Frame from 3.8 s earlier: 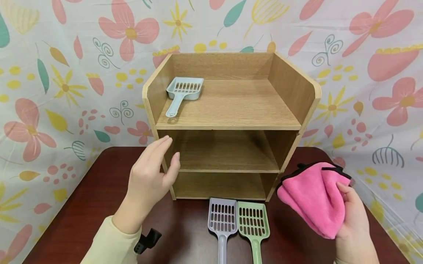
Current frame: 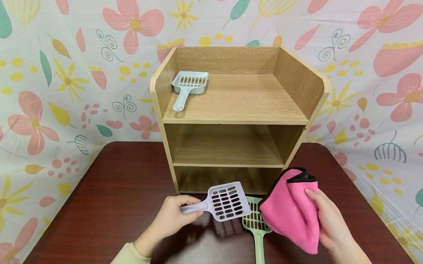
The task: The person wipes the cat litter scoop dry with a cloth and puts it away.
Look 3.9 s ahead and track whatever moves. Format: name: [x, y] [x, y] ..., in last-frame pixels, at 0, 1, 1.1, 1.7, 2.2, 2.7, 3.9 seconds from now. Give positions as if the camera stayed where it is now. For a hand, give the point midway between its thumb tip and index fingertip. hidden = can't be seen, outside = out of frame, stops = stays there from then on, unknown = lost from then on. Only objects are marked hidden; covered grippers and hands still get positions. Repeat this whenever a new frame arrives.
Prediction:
lavender litter scoop: [221, 203] [235, 208] [236, 208] [240, 200] [236, 198] [233, 195] [230, 202]
pink cloth with black trim: [292, 208] [262, 217] [262, 218] [266, 210] [266, 207] [272, 198] [254, 188]
left hand: [208, 209] [221, 207] [222, 206] [221, 201] [218, 198] [214, 197] [222, 200]
right hand: [309, 188] [266, 186] [266, 186] [271, 185] [270, 187] [279, 183] [240, 191]

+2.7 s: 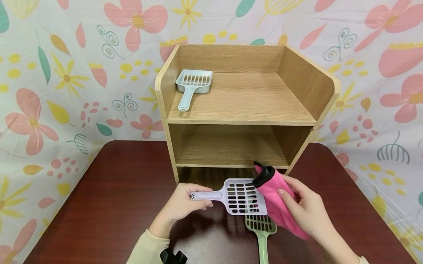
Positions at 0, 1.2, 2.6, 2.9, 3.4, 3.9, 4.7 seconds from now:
lavender litter scoop: [237, 197] [234, 204] [245, 214] [246, 218] [250, 218] [249, 215] [246, 209]
pink cloth with black trim: [278, 199] [258, 190] [250, 196] [255, 200] [257, 199] [256, 196] [272, 197]
left hand: [218, 198] [225, 201] [227, 207] [229, 210] [233, 213] [233, 211] [227, 208]
right hand: [284, 185] [244, 192] [251, 195] [249, 202] [252, 203] [250, 199] [264, 193]

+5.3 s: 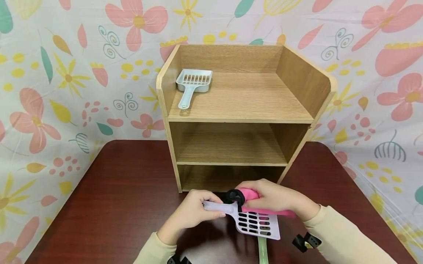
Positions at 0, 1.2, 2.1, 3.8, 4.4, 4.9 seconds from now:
lavender litter scoop: [247, 217] [242, 200] [245, 202] [245, 198] [243, 197] [242, 193]
pink cloth with black trim: [254, 199] [268, 200] [271, 206] [271, 206] [272, 204] [266, 205]
left hand: [230, 211] [226, 199] [227, 200] [228, 199] [226, 198] [226, 196]
right hand: [245, 201] [265, 184] [266, 186] [269, 180] [267, 183] [265, 183]

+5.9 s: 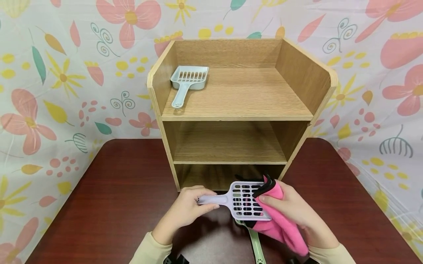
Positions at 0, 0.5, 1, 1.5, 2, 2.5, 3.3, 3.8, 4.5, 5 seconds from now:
lavender litter scoop: [241, 200] [245, 203] [244, 202] [244, 197] [245, 197] [244, 196] [242, 195] [240, 187] [245, 185] [246, 185]
pink cloth with black trim: [276, 215] [270, 213] [275, 211] [275, 209] [274, 210] [278, 210] [274, 211] [255, 212] [241, 211] [249, 208]
left hand: [225, 202] [231, 208] [228, 205] [228, 202] [229, 203] [226, 201] [224, 200] [225, 196] [232, 200] [231, 199]
right hand: [266, 194] [263, 191] [269, 190] [270, 185] [266, 188] [271, 186] [268, 190] [271, 185] [251, 192] [261, 186]

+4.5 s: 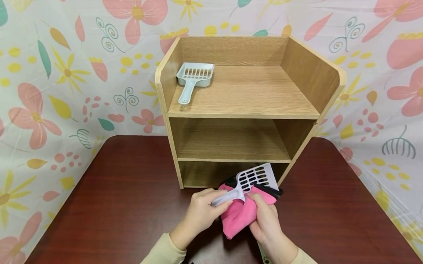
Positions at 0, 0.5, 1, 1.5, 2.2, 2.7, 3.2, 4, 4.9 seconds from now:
lavender litter scoop: [249, 183] [251, 183] [247, 182] [251, 178] [250, 181] [249, 180] [252, 178] [248, 179] [244, 198]
pink cloth with black trim: [245, 208] [253, 206] [259, 200] [245, 205] [257, 201] [264, 197] [246, 206] [265, 197] [278, 197]
left hand: [236, 198] [236, 197] [233, 194] [235, 195] [233, 194] [233, 194] [237, 195] [232, 195] [226, 204]
right hand: [255, 190] [265, 184] [274, 177] [254, 188] [270, 180] [280, 175] [256, 188] [272, 177] [280, 178]

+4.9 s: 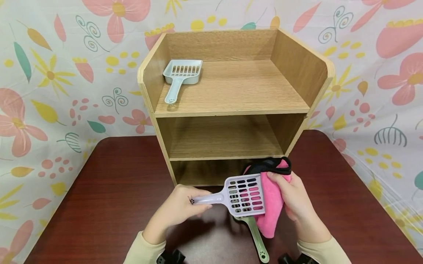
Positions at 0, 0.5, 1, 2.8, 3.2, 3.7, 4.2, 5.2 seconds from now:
pink cloth with black trim: [272, 193] [272, 197] [262, 193] hidden [274, 196] [283, 192] [267, 198] [265, 192]
right hand: [273, 173] [274, 173] [262, 181] unknown

